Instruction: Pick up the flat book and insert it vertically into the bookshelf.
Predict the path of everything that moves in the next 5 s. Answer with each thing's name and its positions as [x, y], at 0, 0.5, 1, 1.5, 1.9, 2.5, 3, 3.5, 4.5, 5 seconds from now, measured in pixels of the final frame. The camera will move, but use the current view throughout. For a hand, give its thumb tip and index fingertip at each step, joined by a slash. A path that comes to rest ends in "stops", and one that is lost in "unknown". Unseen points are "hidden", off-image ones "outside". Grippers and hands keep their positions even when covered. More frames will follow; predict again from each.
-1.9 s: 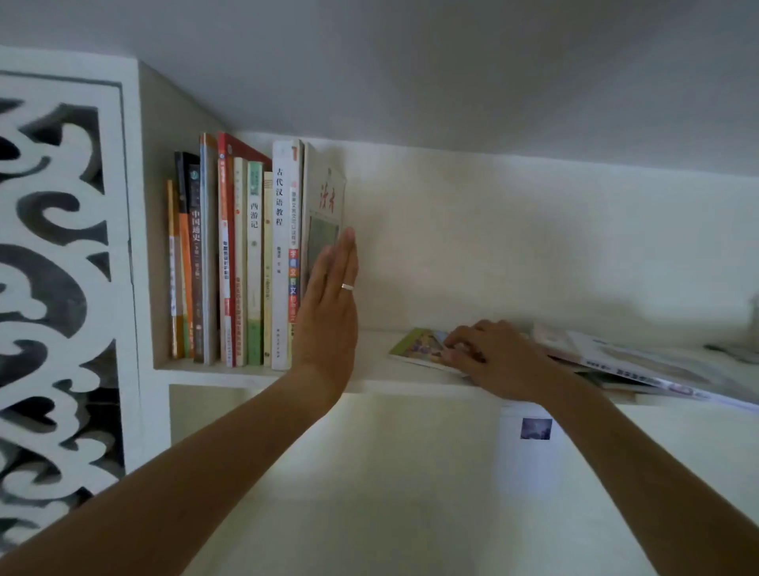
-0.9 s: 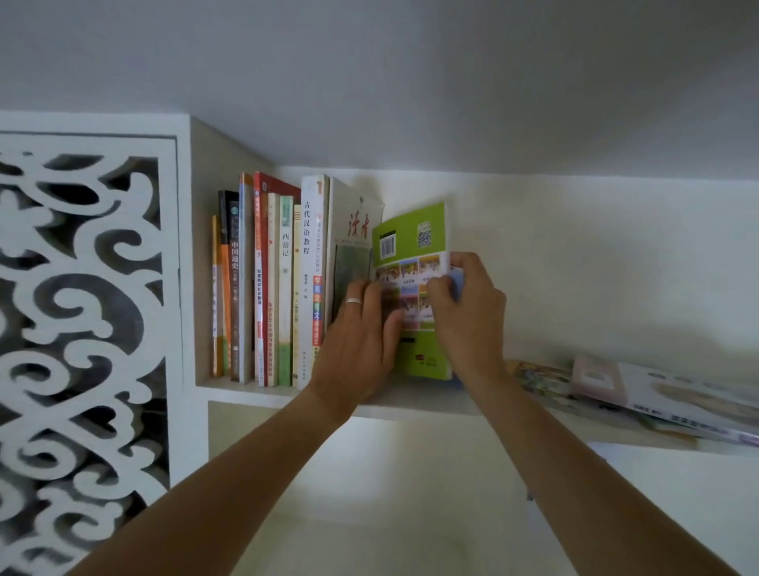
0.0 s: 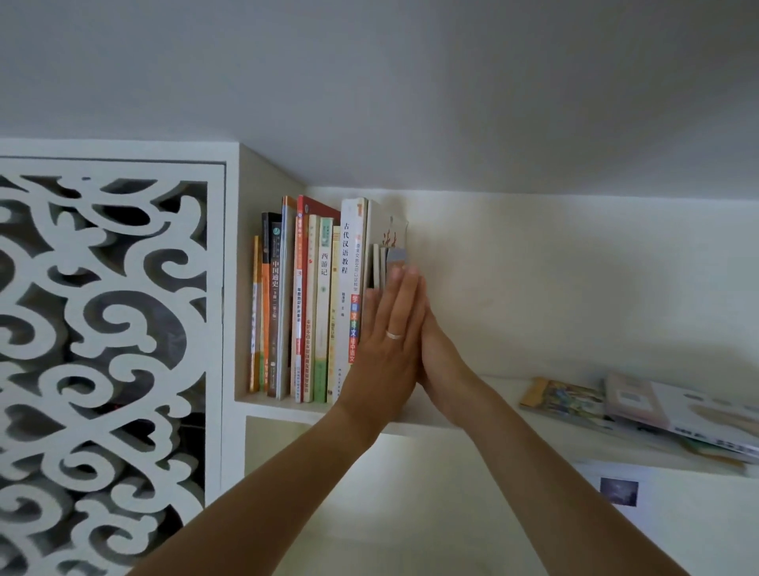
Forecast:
small green and blue booklets: [387, 297] [388, 298] [389, 301] [388, 307] [390, 297] [390, 309] [374, 265] [373, 258] stops
pink and white book: [688, 417] [688, 417] [688, 417] [688, 417] [724, 425] [539, 305] [397, 304] [408, 308] [389, 302] [389, 299]
teal picture book: [700, 448] [700, 448] [700, 448] [700, 448] [700, 448] [700, 448] [700, 448] [717, 436] [418, 307] [427, 321]
orange-yellow picture book: [575, 403] [575, 403] [575, 403] [575, 403] [575, 403] [575, 403] [575, 403] [575, 403] [575, 403] [669, 433]
right hand: [410, 301]/[395, 296] [409, 311]/[380, 322] [413, 321]/[393, 336] [519, 390]/[533, 364] [663, 437]/[678, 403] [540, 298]/[554, 309] [415, 313]/[394, 303] [525, 383]/[558, 360] [401, 354]/[393, 317] [520, 400]/[568, 396]

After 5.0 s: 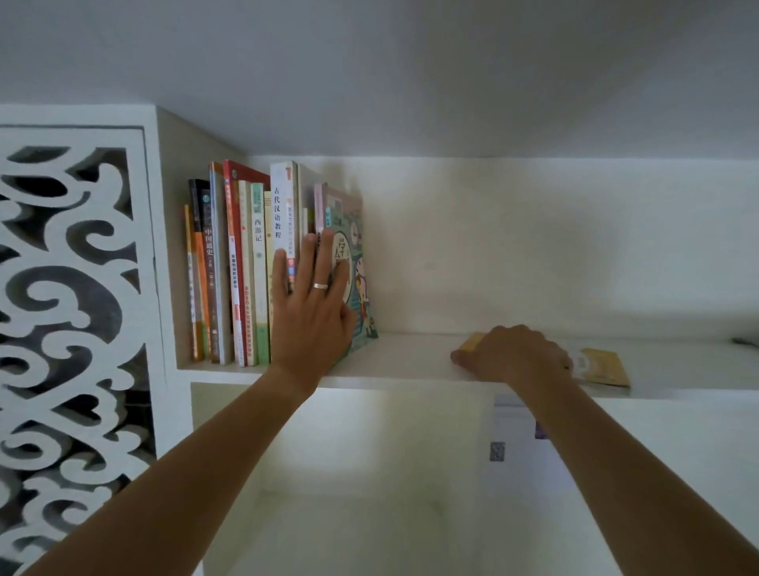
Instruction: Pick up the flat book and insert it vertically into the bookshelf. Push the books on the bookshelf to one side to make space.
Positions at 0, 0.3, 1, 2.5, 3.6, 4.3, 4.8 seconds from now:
pink and white book: [323, 261] [322, 257] [325, 257] [329, 275] [341, 281] [350, 281] [343, 274]
teal picture book: [347, 276] [347, 278] [331, 261] [328, 278] [329, 284] [333, 284] [327, 275]
orange-yellow picture book: [563, 362] [478, 334] [343, 285] [333, 270] [302, 273] [280, 272] [278, 255]
left hand: [341, 297]/[335, 258] [340, 297]/[335, 258] [354, 293]/[337, 249] [301, 293]/[297, 247] [268, 292]/[242, 245] [275, 300]/[229, 244] [280, 292]/[238, 262]
right hand: [454, 350]/[499, 345] [458, 308]/[480, 329] [333, 280]/[346, 264] [320, 349]/[343, 274] [280, 350]/[314, 278] [283, 353]/[313, 280] [302, 305]/[315, 265]

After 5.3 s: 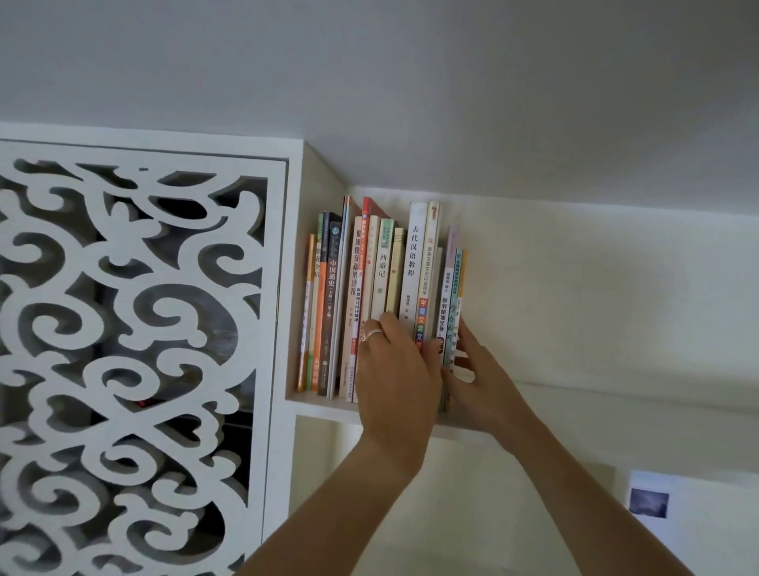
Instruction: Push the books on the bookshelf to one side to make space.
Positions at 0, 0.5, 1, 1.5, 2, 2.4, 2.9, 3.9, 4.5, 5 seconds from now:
small green and blue booklets: [434, 303] [434, 303] [473, 324] [470, 324] [462, 328] [458, 325] [454, 326] [407, 315] hidden hidden
pink and white book: [447, 306] [471, 313] [481, 313] [477, 312] [471, 321] [468, 315] [464, 319] [421, 292] stops
teal picture book: [454, 321] [479, 323] [490, 323] [486, 321] [481, 323] [476, 321] [476, 326] [430, 285] [426, 285] [425, 290]
orange-yellow picture book: [461, 315] [487, 319] [496, 318] [492, 315] [487, 321] [483, 313] [480, 313] [435, 278] [439, 299] [439, 317]
pair of white and yellow textbooks: [417, 303] [437, 303] [427, 301] [427, 299] [427, 306] [422, 300] [402, 299] [234, 262] [186, 274] [230, 282]
row of assorted thin books: [352, 306] [352, 306] [352, 306] [352, 306] [352, 306] [352, 306] [352, 306] [352, 306] [363, 296] [364, 295]
left hand: [434, 335]/[394, 318] [456, 331]/[438, 339] [445, 330]/[412, 287] [447, 317]/[410, 295] [436, 324]/[414, 306] [434, 328]/[401, 294] [415, 337]/[374, 292] [235, 319]/[179, 273] [189, 342]/[129, 299] [237, 350]/[189, 311]
right hand: [426, 353]/[440, 310] [457, 361]/[459, 311] [453, 359]/[472, 332] [447, 356]/[485, 360] [445, 376]/[479, 351] [441, 370]/[480, 366] [438, 366]/[482, 344] [352, 345]/[430, 300] [298, 346]/[419, 307] [302, 344]/[415, 304]

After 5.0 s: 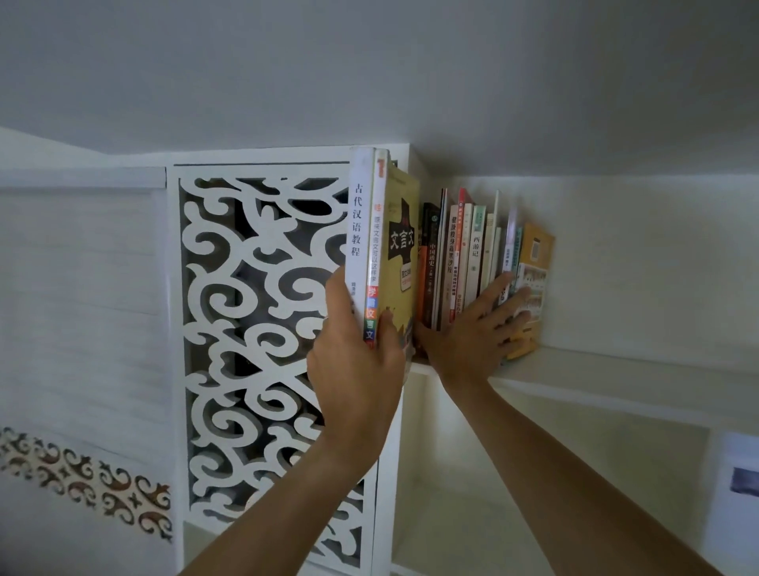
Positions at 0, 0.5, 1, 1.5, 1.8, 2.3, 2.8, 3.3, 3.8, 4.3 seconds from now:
pink and white book: [508, 271] [518, 266] [508, 268] [537, 270] [549, 269] [551, 268] [558, 265] [559, 272] [559, 287] [552, 243]
orange-yellow picture book: [530, 291] [542, 283] [539, 284] [566, 284] [575, 286] [580, 282] [580, 278] [576, 266] [577, 247] [567, 259]
pair of white and yellow textbooks: [379, 261] [376, 266] [366, 253] [386, 262] [423, 258] [441, 260] [450, 264] [436, 259] [412, 258] [456, 242]
row of assorted thin books: [460, 273] [467, 275] [460, 273] [485, 273] [499, 274] [503, 271] [511, 272] [510, 277] [509, 286] [513, 280]
left hand: [383, 311]/[356, 282] [379, 308]/[352, 286] [367, 300]/[338, 270] [387, 308]/[360, 288] [422, 303]/[395, 273] [453, 292]/[423, 266] [462, 298]/[430, 265] [445, 303]/[413, 274] [425, 301]/[398, 278] [468, 288]/[429, 252]
right hand: [407, 314]/[507, 280] [417, 320]/[515, 280] [408, 312]/[505, 278] [431, 323]/[533, 281] [443, 320]/[545, 282] [456, 306]/[547, 283] [465, 298]/[551, 281] [460, 310]/[555, 274] [503, 288]/[571, 248] [473, 289]/[567, 240]

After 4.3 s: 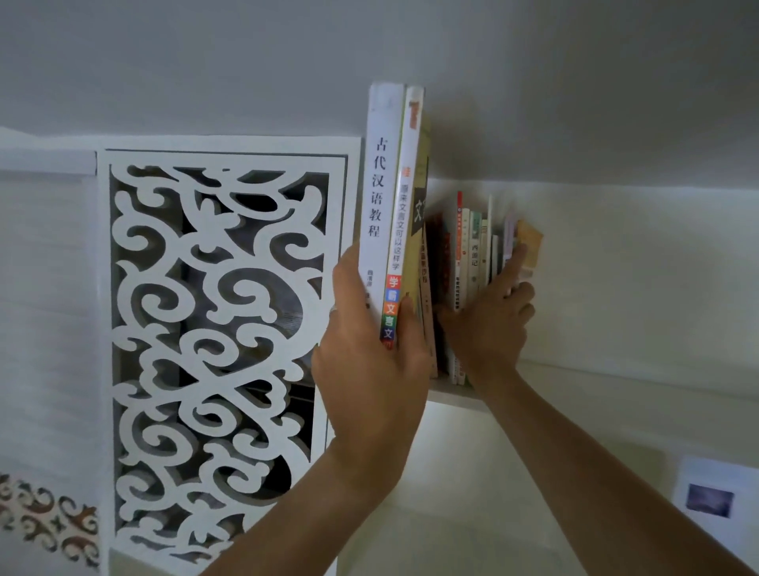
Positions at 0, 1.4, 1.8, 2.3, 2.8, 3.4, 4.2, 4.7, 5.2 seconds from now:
pink and white book: [509, 249] [540, 311] [540, 313] [538, 318] [544, 339] [563, 345] [565, 344] [594, 343] [593, 343]
teal picture book: hidden hidden [573, 370] [573, 370] [561, 348] [580, 360] [588, 362] [617, 360] [618, 360]
orange-yellow picture book: [524, 267] [578, 364] [580, 367] [578, 370] [570, 357] [593, 369] [604, 369] [633, 364] [632, 365]
pair of white and yellow textbooks: [393, 243] [437, 281] [424, 276] [388, 279] [303, 279] [357, 261] [371, 277] [420, 270] [425, 276]
row of assorted thin books: [466, 287] [478, 291] [478, 286] [479, 293] [458, 302] [471, 310] [475, 297] [504, 293] [507, 293]
left hand: [406, 296]/[361, 254] [457, 295]/[422, 273] [445, 302]/[402, 268] [396, 316]/[361, 290] [322, 329]/[286, 302] [365, 314]/[326, 277] [389, 325]/[346, 287] [444, 308]/[403, 271] [448, 314]/[410, 282]
right hand: [428, 297]/[525, 247] [480, 298]/[516, 259] [480, 303]/[515, 263] [476, 305]/[498, 277] [407, 304]/[457, 265] [419, 307]/[481, 246] [429, 303]/[497, 238] [461, 288]/[541, 237] [464, 290]/[536, 244]

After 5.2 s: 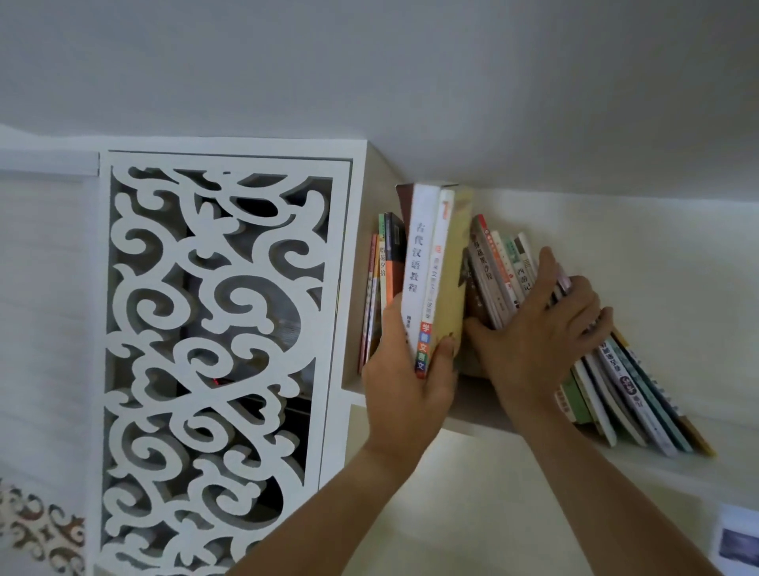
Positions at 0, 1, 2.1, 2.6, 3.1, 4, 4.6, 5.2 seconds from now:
pink and white book: [618, 371] [616, 370] [643, 331] [612, 326] [579, 313] [568, 294] [556, 294] [552, 299]
orange-yellow picture book: [664, 398] [665, 395] hidden hidden [591, 296] [581, 289] [568, 295] [566, 290]
pair of white and yellow textbooks: [432, 291] [433, 298] [489, 297] [482, 310] [457, 303] [439, 298] [428, 296] [428, 293]
row of assorted thin books: [522, 311] [506, 307] [562, 320] [545, 320] [514, 316] [500, 309] [489, 306] [487, 302]
left hand: [456, 333]/[414, 297] [463, 315]/[429, 277] [503, 340]/[494, 282] [515, 352]/[495, 289] [493, 348]/[474, 286] [447, 319]/[435, 281] [427, 318]/[421, 291] [445, 320]/[419, 293]
right hand: [474, 306]/[554, 259] [457, 311]/[548, 265] [571, 379]/[627, 305] [547, 350]/[597, 311] [538, 329]/[565, 302] [477, 336]/[561, 293] [450, 345]/[546, 297] [451, 347]/[547, 304]

